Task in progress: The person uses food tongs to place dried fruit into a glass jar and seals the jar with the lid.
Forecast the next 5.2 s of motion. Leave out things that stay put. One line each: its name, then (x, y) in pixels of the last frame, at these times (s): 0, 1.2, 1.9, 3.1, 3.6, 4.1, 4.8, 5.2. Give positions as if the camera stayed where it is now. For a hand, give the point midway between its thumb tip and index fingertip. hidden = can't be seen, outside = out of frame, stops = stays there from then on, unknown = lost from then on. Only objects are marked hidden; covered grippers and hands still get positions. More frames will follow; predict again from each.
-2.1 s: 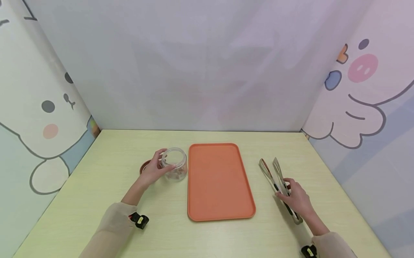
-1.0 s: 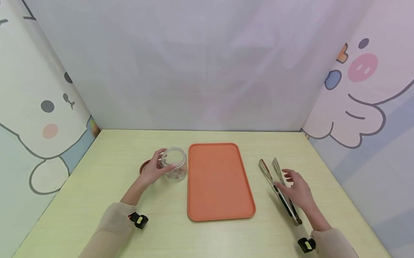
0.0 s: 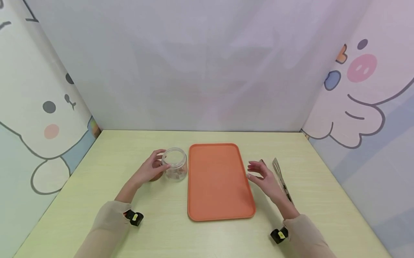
left hand: (166, 159) (166, 159) (166, 159) (166, 159) (154, 154) (141, 164) (143, 174) (148, 174)
right hand: (249, 170) (211, 158) (196, 164) (183, 163) (182, 163) (181, 163) (176, 163) (175, 164)

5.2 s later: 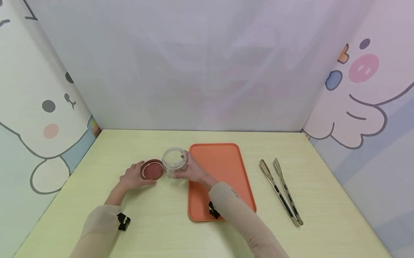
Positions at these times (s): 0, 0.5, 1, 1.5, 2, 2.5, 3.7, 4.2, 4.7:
clear glass jar: (175, 164) (175, 164) (175, 163) (177, 161) (185, 163) (194, 164) (204, 169) (203, 170) (202, 172)
reddish-brown jar lid: (153, 170) (153, 169) (153, 169) (152, 169) (151, 169) (148, 167) (149, 162) (158, 161) (168, 166)
left hand: (147, 174) (149, 172) (148, 172) (148, 172) (146, 169) (144, 167) (144, 157) (155, 160) (165, 162)
right hand: (175, 164) (175, 164) (175, 164) (176, 162) (186, 161) (193, 161) (204, 166) (203, 169) (201, 173)

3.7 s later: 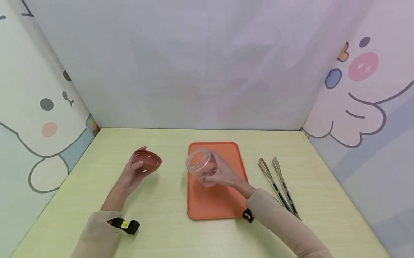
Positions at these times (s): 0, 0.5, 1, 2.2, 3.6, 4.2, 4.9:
reddish-brown jar lid: (147, 161) (156, 161) (166, 165) (179, 169) (184, 173) stops
left hand: (143, 155) (153, 159) (164, 161) (179, 166) (184, 170) (184, 169) (185, 172)
right hand: (203, 165) (202, 168) (200, 172) (197, 175) stops

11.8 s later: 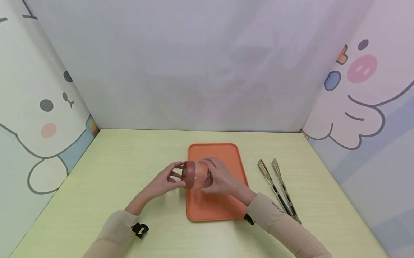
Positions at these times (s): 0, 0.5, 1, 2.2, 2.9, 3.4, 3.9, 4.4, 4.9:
clear glass jar: (202, 176) (203, 175) (203, 174) (201, 176) (194, 177) (184, 179) (174, 179) (169, 177) (168, 178)
reddish-brown jar lid: (188, 175) (190, 172) (191, 169) (194, 163) (190, 163) (183, 165) (173, 165) (167, 164) (166, 165)
left hand: (184, 175) (182, 177) (183, 176) (182, 167) (178, 167) (170, 168) (161, 167) (154, 166) (154, 167)
right hand: (199, 178) (201, 177) (200, 175) (202, 166) (200, 166) (191, 169) (181, 168) (174, 167) (173, 168)

